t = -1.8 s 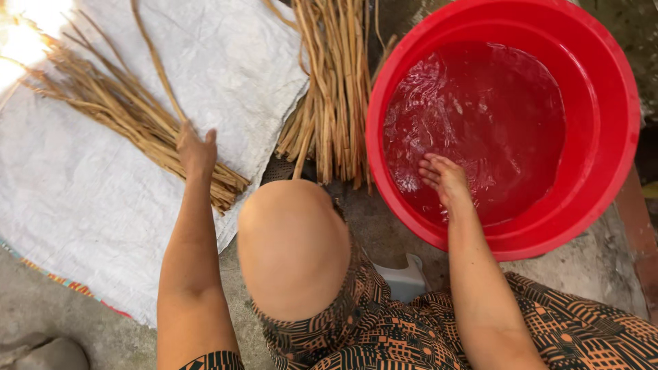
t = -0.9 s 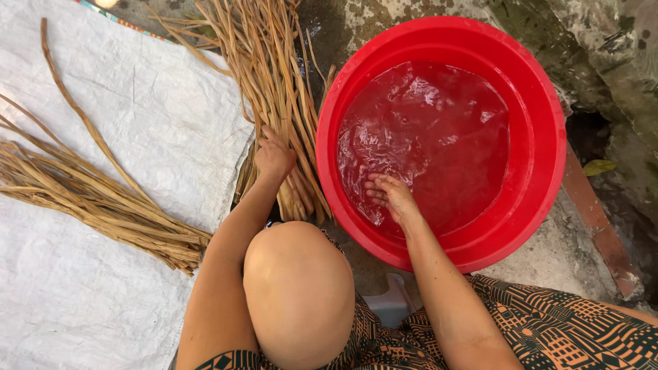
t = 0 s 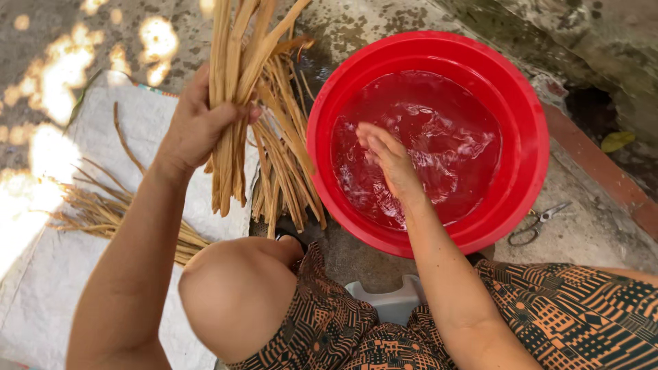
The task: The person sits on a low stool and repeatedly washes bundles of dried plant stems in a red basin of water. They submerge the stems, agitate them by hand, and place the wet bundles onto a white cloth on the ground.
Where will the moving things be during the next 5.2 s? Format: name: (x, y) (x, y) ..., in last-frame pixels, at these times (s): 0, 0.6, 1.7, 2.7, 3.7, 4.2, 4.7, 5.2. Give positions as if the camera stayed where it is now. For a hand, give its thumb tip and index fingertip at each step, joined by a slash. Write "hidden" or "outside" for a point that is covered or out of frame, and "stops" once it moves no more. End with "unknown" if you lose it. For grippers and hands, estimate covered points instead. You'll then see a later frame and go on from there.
bundle of dried plant stems: (236, 72) (400, 136) (403, 126) (411, 139) (397, 138) (417, 159) (422, 182) (405, 169)
left hand: (242, 110)/(241, 70) (402, 166)/(386, 160) (392, 163)/(402, 174) (411, 229)/(406, 219) (387, 120)/(409, 133) (425, 175)/(411, 162) (418, 154)/(410, 169) (402, 121)/(419, 137)
right hand: (372, 137)/(362, 126) (407, 168)/(411, 170) (401, 167)/(391, 169) (398, 152)/(405, 150) (395, 132)/(390, 136) (430, 121)/(419, 134) (419, 150)/(424, 146) (417, 118)/(409, 125)

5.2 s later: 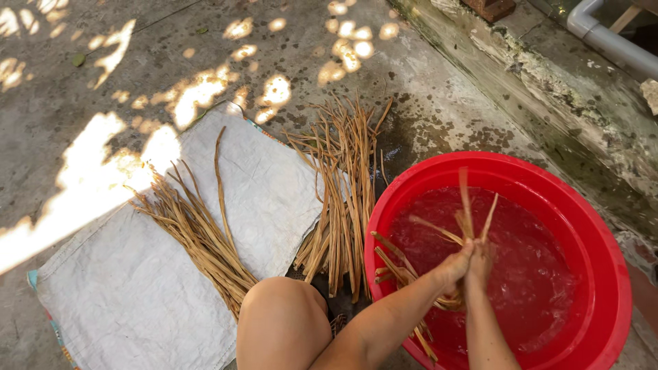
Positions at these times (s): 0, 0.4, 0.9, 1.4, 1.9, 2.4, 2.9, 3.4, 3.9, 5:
bundle of dried plant stems: (458, 277) (445, 293) (407, 299) (412, 284) (414, 286) (412, 298) (485, 262) (480, 251) (490, 256) (506, 253)
left hand: (469, 230)/(482, 251) (475, 233)/(480, 247) (457, 320)/(454, 310) (445, 237)/(454, 233) (453, 233)/(471, 240) (451, 237)/(469, 249) (502, 203)/(503, 202) (464, 259)/(450, 258) (482, 272)/(464, 246) (468, 281)/(465, 281)
right hand: (484, 232)/(473, 235) (477, 237)/(483, 229) (449, 273)/(444, 275) (433, 242)/(441, 235) (444, 241)/(448, 230) (447, 250)/(453, 237) (519, 268)/(491, 246) (455, 250)/(450, 252) (502, 273)/(497, 277) (465, 269)/(464, 269)

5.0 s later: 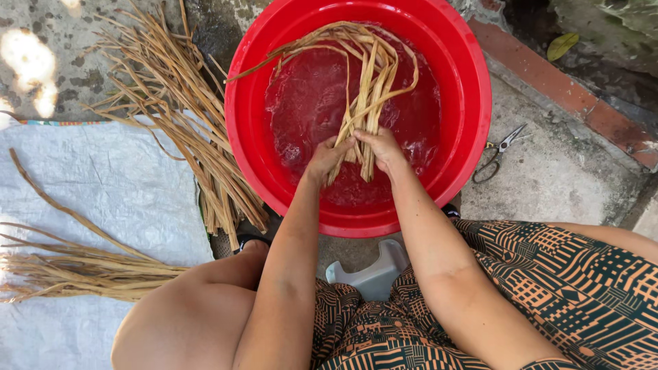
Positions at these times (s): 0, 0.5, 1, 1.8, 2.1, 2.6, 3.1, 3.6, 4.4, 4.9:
bundle of dried plant stems: (374, 82) (373, 89) (366, 105) (335, 76) (191, 40) (25, 294) (88, 282) hidden hidden hidden
bundle of dried plant stems: hidden hidden hidden hidden hidden hidden hidden hidden (217, 128) (126, 77)
left hand: (356, 132)/(357, 133) (344, 138)/(352, 140) (355, 168)/(358, 177) (288, 122)/(279, 119) outside (76, 296)/(88, 303) (179, 269)/(147, 300) (203, 156)/(198, 146) (241, 142)/(213, 128) (157, 111)/(146, 109)
right hand: (346, 124)/(348, 124) (339, 150)/(336, 142) (355, 150)/(355, 159) (348, 98)/(329, 112) (353, 118)/(347, 118) (359, 128)/(353, 129) (354, 141)/(348, 139) (337, 149)/(331, 148) (330, 132)/(324, 131) (337, 127)/(329, 124)

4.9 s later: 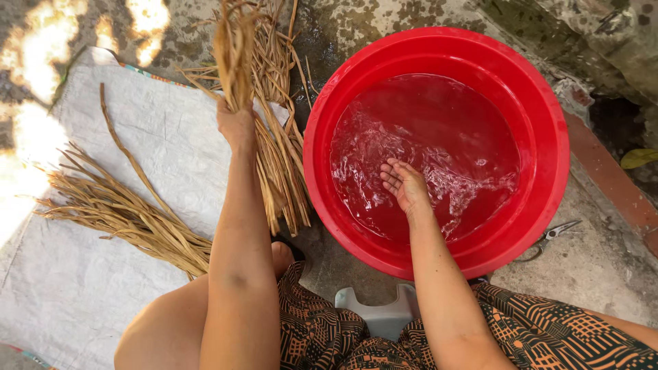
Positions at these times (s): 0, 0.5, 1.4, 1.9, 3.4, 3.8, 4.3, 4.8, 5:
bundle of dried plant stems: (235, 62) (378, 67) (416, 136) (417, 124) (408, 127) (405, 133) (409, 150) (422, 168) (386, 159)
left hand: (248, 97)/(239, 92) (394, 90)/(386, 55) (411, 200)/(406, 202) (404, 161)/(417, 165) (390, 138)/(403, 145) (392, 148)/(411, 167) (417, 184)/(408, 178) (409, 166)/(413, 182) (394, 141)/(415, 143)
right hand: (395, 161)/(387, 156) (436, 152)/(429, 146) (399, 191)/(397, 193) (433, 153)/(418, 150) (394, 153)/(411, 137) (399, 157)/(392, 154) (439, 147)/(438, 155) (418, 163)/(422, 161) (389, 144)/(383, 136)

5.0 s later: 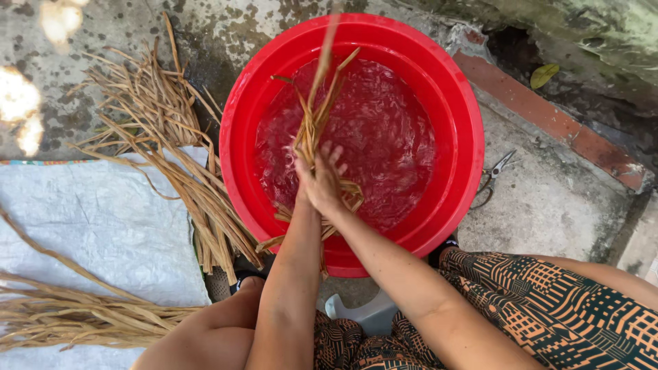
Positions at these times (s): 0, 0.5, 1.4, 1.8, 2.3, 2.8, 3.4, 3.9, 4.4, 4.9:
bundle of dried plant stems: (317, 159) (324, 172) (331, 216) (329, 218) (327, 217) (313, 216) (346, 135) (350, 117) (350, 123) (355, 127)
left hand: (318, 140)/(341, 133) (318, 143)/(345, 143) (328, 153)/(341, 154) (336, 151)/(351, 154) (353, 164)/(361, 161) (337, 157)/(353, 167) (326, 150)/(296, 120) (347, 166)/(345, 158) (335, 165)/(327, 154) (345, 187)/(341, 183)
right hand: (313, 146)/(306, 138) (314, 146)/(318, 129) (337, 149)/(331, 157) (347, 131)/(358, 110) (351, 154)/(360, 141) (332, 148)/(327, 156) (402, 139)/(396, 147) (403, 110)/(390, 113) (348, 136)/(345, 133) (341, 169)/(338, 168)

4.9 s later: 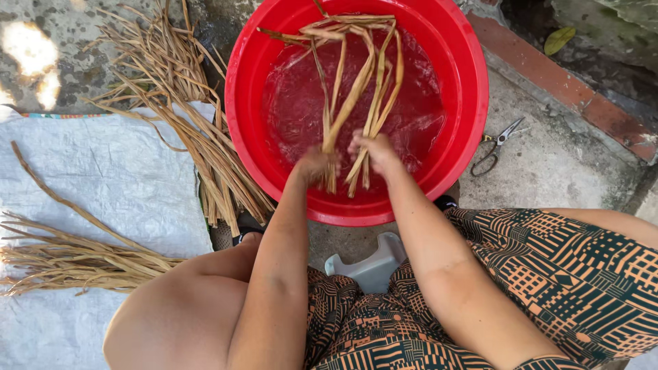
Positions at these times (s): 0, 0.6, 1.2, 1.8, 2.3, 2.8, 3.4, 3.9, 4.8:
bundle of dried plant stems: (362, 87) (364, 87) (365, 77) (370, 99) (215, 14) (142, 168) (96, 267) hidden hidden
bundle of dried plant stems: hidden hidden hidden hidden hidden hidden hidden (217, 152) (181, 151)
left hand: (350, 150)/(347, 147) (360, 158)/(359, 153) (373, 149)/(373, 139) (354, 201)/(353, 200) (142, 66)/(134, 62) outside (189, 258)/(158, 287) (224, 162)/(195, 152) (201, 151)/(176, 149)
right hand: (346, 129)/(343, 129) (348, 123)/(347, 122) (356, 118)/(344, 130) (341, 144)/(356, 144) (351, 113)/(346, 117) (362, 123)/(358, 121) (372, 129)/(368, 126) (370, 137)/(366, 134) (368, 146)/(361, 143)

